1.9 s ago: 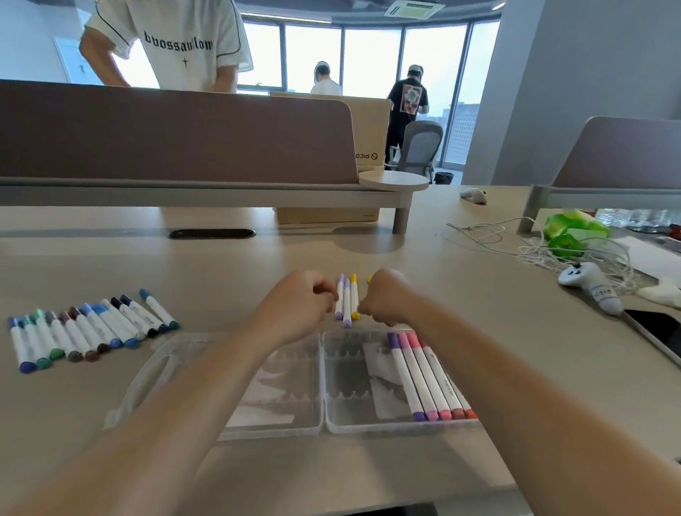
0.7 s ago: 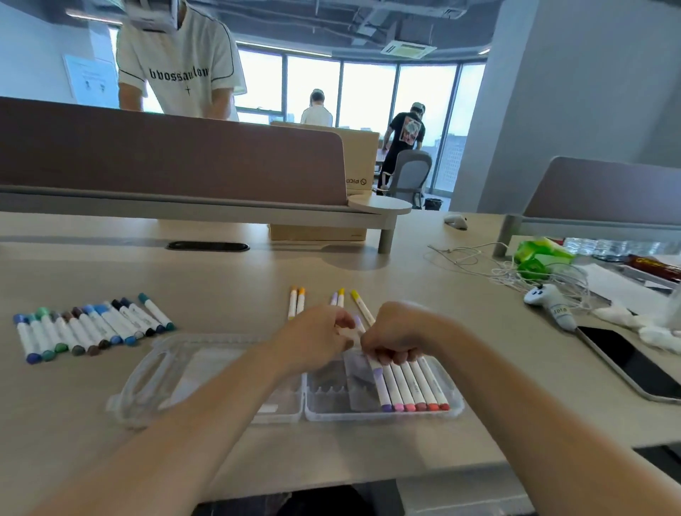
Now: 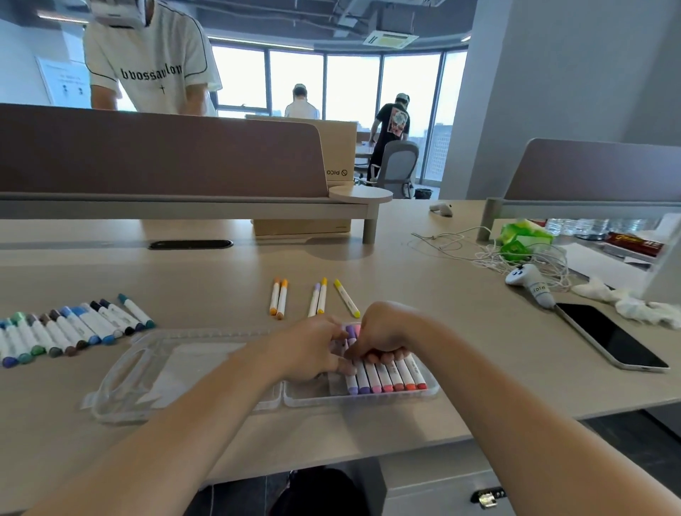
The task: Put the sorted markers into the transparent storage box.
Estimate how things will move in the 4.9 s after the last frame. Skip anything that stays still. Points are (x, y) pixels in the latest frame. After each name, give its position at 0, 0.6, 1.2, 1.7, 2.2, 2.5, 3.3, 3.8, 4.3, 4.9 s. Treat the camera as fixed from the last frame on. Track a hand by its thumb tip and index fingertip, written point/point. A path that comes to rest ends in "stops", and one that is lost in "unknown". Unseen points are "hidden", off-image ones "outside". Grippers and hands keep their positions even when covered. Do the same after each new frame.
lavender-capped white marker: (315, 300) (315, 300) (309, 310) (331, 330) (341, 363) (342, 369) (348, 372) stops
ochre-capped white marker: (282, 299) (282, 299) (282, 299) (282, 299) (282, 299) (282, 299) (282, 299) (289, 295) (324, 360) (329, 362)
left hand: (357, 368)/(350, 357) (299, 300)/(309, 302) (274, 286)/(288, 287) (304, 316)/(317, 311) (348, 365)/(345, 353) (349, 374)/(352, 355) (259, 284)/(266, 290) (265, 287)/(272, 291) (306, 334)/(310, 345) (338, 375)/(323, 365)
right hand: (351, 352)/(374, 354) (328, 308)/(338, 310) (309, 298)/(316, 302) (334, 325)/(344, 335) (339, 350)/(360, 360) (343, 353)/(361, 356) (290, 300)/(291, 304) (291, 298)/(294, 311) (324, 349)/(336, 358) (329, 353)/(347, 356)

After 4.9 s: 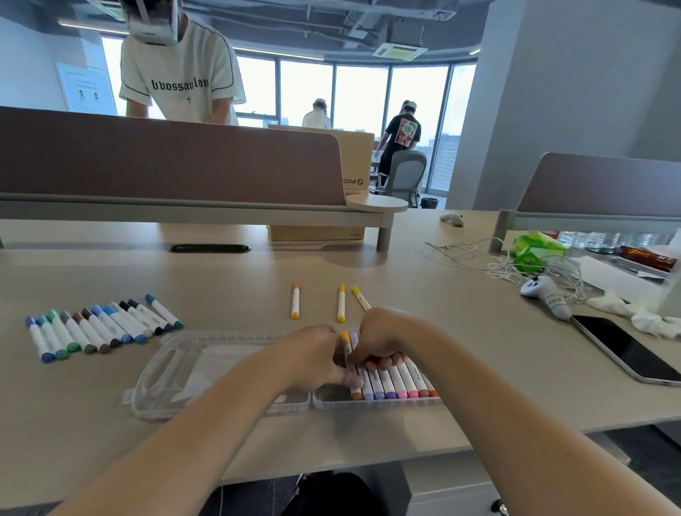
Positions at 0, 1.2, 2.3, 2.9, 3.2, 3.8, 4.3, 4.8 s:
orange-capped white marker: (295, 301) (307, 302) (344, 368) (341, 376) stops
golden-yellow-capped white marker: (342, 303) (342, 303) (342, 303) (342, 303) (331, 300) (329, 370) (331, 370) (327, 376)
left hand: (364, 379)/(350, 369) (288, 298)/(292, 294) (355, 383)/(342, 360) (323, 301)/(330, 300) (313, 307)/(318, 305) (313, 353)/(321, 359) (336, 381)/(327, 362) (347, 301)/(350, 297)
right hand: (353, 358)/(373, 361) (307, 299)/(313, 312) (344, 354)/(363, 356) (332, 301)/(344, 303) (332, 299)/(340, 308) (332, 346)/(353, 362) (331, 353)/(353, 360) (360, 298)/(378, 298)

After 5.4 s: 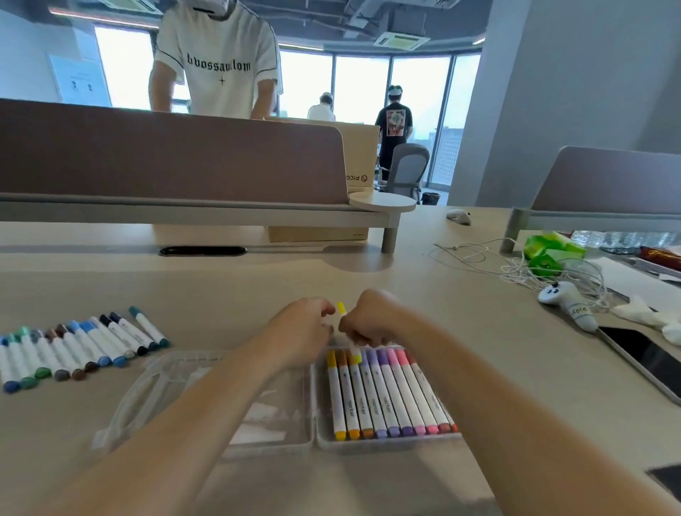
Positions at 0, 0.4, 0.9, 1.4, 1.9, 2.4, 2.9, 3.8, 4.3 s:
lemon-yellow-capped white marker: (348, 325) (324, 405) (324, 418) (295, 427) (278, 424) stops
teal-capped white marker: (149, 327) (149, 327) (149, 327) (149, 327) (149, 327) (155, 325) (161, 323) (264, 411) (265, 413)
left hand: (327, 322)/(334, 305) (306, 370)/(325, 366) (329, 407)/(332, 387) (304, 410)/(288, 392) (160, 354)/(172, 335) (82, 306)/(108, 307) (108, 319)/(130, 319) (259, 404)/(255, 377) (275, 438)/(258, 386)
right hand: (350, 329)/(359, 340) (331, 371)/(347, 397) (333, 385)/(352, 398) (300, 390)/(320, 398) (180, 360)/(203, 374) (150, 318)/(154, 318) (156, 320)/(162, 323) (258, 375)/(272, 389) (263, 383)/(277, 392)

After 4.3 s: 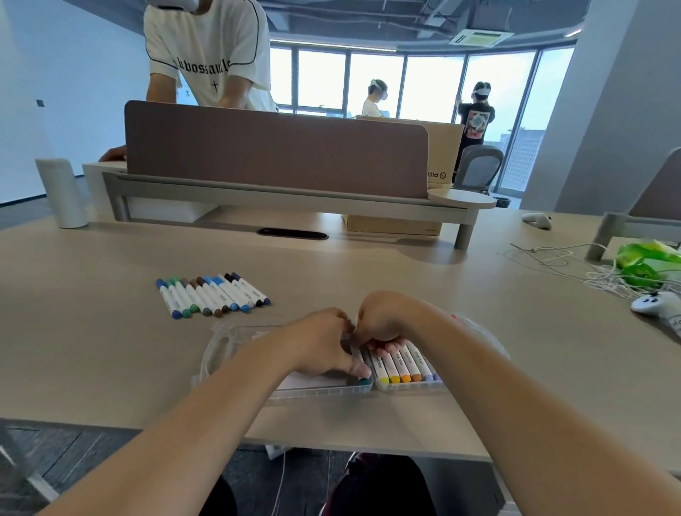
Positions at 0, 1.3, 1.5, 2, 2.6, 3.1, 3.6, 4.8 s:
green-capped white marker: (184, 296) (184, 296) (184, 296) (184, 296) (184, 296) (184, 296) (184, 296) (271, 313)
left hand: (376, 377)/(355, 341) (185, 277)/(200, 279) (164, 278)/(180, 279) (175, 274)/(189, 275) (183, 283)/(198, 284) (208, 274)/(220, 276) (164, 278)/(180, 280) (260, 293)/(271, 290)
right hand: (358, 340)/(373, 347) (215, 300)/(226, 302) (207, 293)/(212, 293) (218, 295)/(228, 293) (228, 294)/(231, 292) (243, 285)/(258, 284) (191, 296)/(205, 293) (282, 312)/(287, 323)

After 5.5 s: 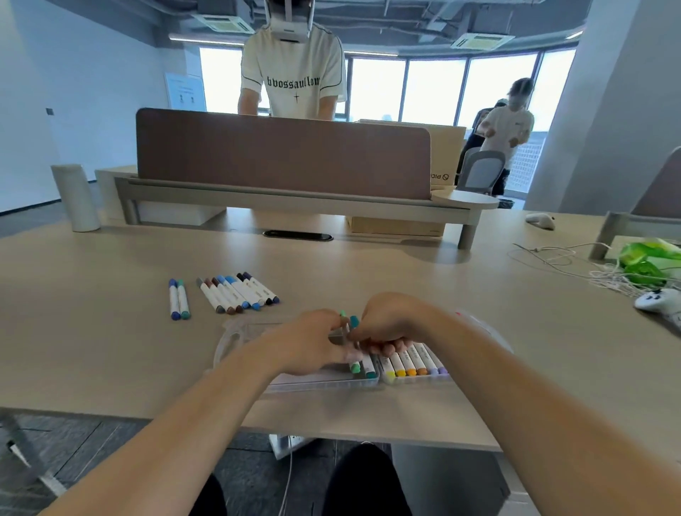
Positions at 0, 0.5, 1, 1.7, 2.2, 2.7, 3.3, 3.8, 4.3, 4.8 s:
green-capped white marker: (350, 347) (355, 355) (355, 358) hidden hidden hidden (354, 360) stops
mint-capped white marker: (183, 300) (183, 300) (183, 300) (183, 300) (183, 300) (199, 290) (338, 337) (345, 352) (345, 355) (342, 358)
left hand: (362, 353)/(348, 345) (369, 367)/(354, 329) (372, 370)/(349, 349) (199, 278)/(211, 283) (143, 271)/(155, 278) (174, 277)/(185, 282) (319, 318)/(331, 300) (352, 355)/(341, 337) (357, 360)/(344, 330) (302, 298)/(306, 290)
right hand: (353, 336)/(374, 347) (357, 342)/(376, 348) (361, 337)/(376, 347) (237, 301)/(241, 306) (197, 295)/(196, 293) (203, 290)/(213, 296) (340, 328)/(348, 337) (347, 335)/(362, 343) (345, 338)/(363, 343) (315, 314)/(328, 326)

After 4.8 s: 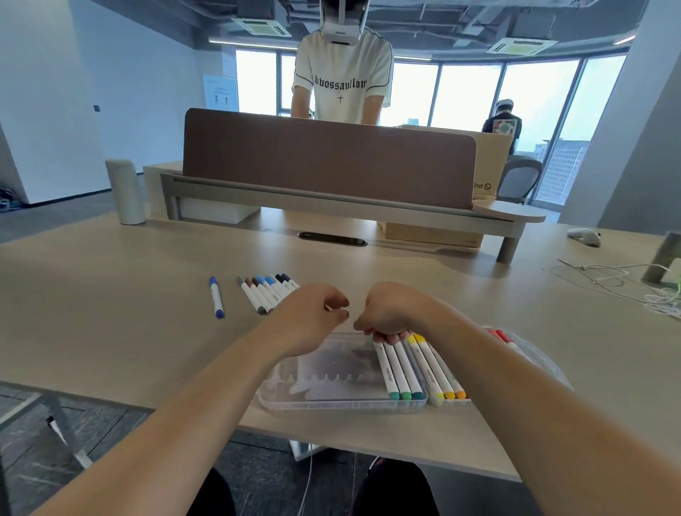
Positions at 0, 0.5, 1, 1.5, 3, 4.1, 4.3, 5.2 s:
navy-capped white marker: (289, 281) hidden hidden hidden (297, 286) (354, 318) (369, 351) (369, 366)
left hand: (347, 305)/(350, 297) (267, 268)/(278, 269) (241, 267)/(254, 270) (245, 277)/(254, 280) (271, 270)/(279, 275) (333, 307)/(341, 300) (350, 331)/(366, 319) (376, 367)/(366, 339)
right hand: (358, 322)/(372, 335) (304, 299)/(314, 310) (289, 289)/(291, 287) (281, 293)/(286, 292) (300, 281)/(305, 281) (356, 317)/(363, 327) (371, 347)/(377, 359) (356, 346)/(373, 353)

